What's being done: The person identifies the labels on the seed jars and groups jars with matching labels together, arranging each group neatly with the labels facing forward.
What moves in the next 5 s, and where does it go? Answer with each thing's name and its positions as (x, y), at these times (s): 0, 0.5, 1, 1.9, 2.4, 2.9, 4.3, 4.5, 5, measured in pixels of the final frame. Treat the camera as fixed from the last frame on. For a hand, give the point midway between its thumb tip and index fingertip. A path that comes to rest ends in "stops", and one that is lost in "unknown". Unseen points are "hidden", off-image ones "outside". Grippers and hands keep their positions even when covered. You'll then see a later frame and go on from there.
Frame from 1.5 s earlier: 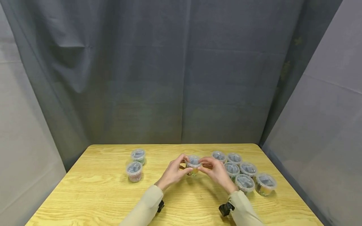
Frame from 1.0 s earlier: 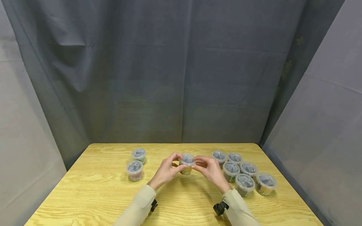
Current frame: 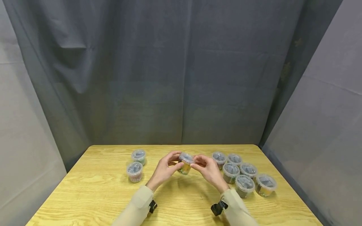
seed jar with yellow label: (185, 163) (186, 160) (183, 159) (182, 160) (182, 161) (180, 163) (174, 166) (173, 167) (167, 170)
left hand: (188, 157) (189, 160) (186, 160) (185, 161) (186, 163) (184, 164) (177, 159) (176, 161) (170, 165)
right hand: (197, 162) (198, 159) (197, 159) (195, 158) (195, 158) (191, 159) (184, 162) (183, 162) (177, 165)

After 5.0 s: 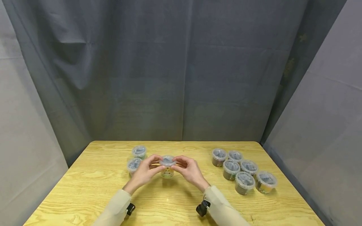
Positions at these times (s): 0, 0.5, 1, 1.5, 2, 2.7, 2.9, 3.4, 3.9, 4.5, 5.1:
seed jar with yellow label: (167, 166) (158, 170) (147, 175) (138, 180) (132, 184) (130, 185) stops
left hand: (170, 162) (160, 167) (150, 171) (140, 177) (133, 183) (130, 185) (130, 185) (129, 185) (132, 180) (143, 167) (160, 169)
right hand: (177, 162) (168, 166) (158, 171) (150, 175) (144, 180) (141, 183) (140, 183) (140, 182) (140, 181) (155, 171) (175, 169)

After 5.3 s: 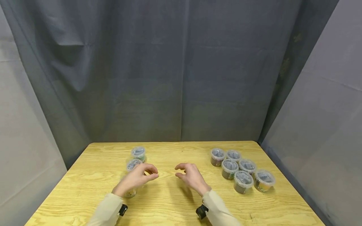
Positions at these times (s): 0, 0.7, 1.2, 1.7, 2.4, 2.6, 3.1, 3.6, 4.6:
seed jar with teal label: (243, 182) (243, 182) (243, 182) (243, 182) (242, 182) (242, 182) (240, 184) (221, 177) (193, 164)
left hand: (164, 173) (189, 171) (206, 171) (221, 181) (239, 184) (241, 185) (238, 184) (223, 174) (196, 163)
right hand: (181, 170) (209, 165) (226, 161) (239, 164) (244, 177) (244, 179) (241, 181) (230, 175) (202, 164)

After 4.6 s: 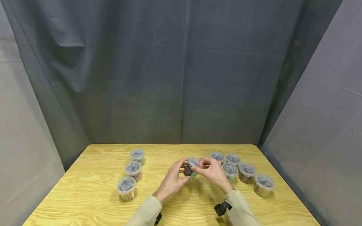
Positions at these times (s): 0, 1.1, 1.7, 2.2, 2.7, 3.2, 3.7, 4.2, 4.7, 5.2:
seed jar with teal label: (192, 168) (182, 161) (180, 159) (179, 157) (178, 157) (177, 157) (174, 158) (171, 158) (165, 159) (158, 159)
left hand: (195, 166) (187, 162) (184, 159) (183, 159) (183, 158) (182, 159) (178, 160) (172, 156) (167, 160) (162, 161)
right hand: (201, 167) (194, 161) (193, 158) (191, 155) (191, 155) (189, 154) (186, 157) (180, 157) (172, 159) (165, 158)

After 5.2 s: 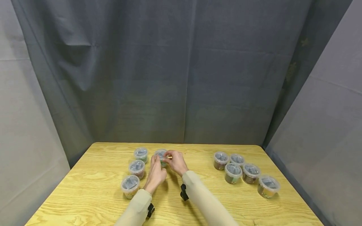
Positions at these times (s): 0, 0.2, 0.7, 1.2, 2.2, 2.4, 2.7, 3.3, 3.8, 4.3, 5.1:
left hand: (166, 160) (165, 160) (163, 159) (163, 159) (165, 160) (170, 158) (177, 159) (191, 159) (205, 157) (215, 160) (217, 162)
right hand: (169, 158) (168, 157) (166, 156) (166, 156) (174, 155) (180, 156) (187, 158) (205, 159) (220, 154) (225, 156) (221, 161)

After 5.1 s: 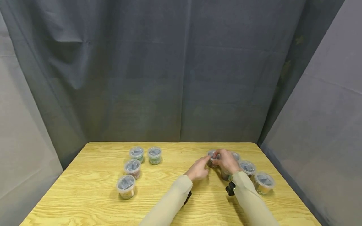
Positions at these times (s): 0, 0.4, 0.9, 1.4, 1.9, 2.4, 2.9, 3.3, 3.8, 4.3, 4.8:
seed jar with purple label: (213, 159) (208, 158) (198, 155) (191, 154) (186, 154) (180, 154) (179, 155) (178, 155) (177, 157) (173, 158) (170, 159)
left hand: (213, 160) (209, 160) (201, 155) (193, 154) (189, 156) (184, 155) (182, 155) (182, 156) (180, 157) (178, 159) (176, 161)
right hand: (218, 159) (213, 159) (205, 154) (200, 153) (196, 152) (192, 152) (192, 152) (190, 152) (189, 153) (185, 154) (182, 157)

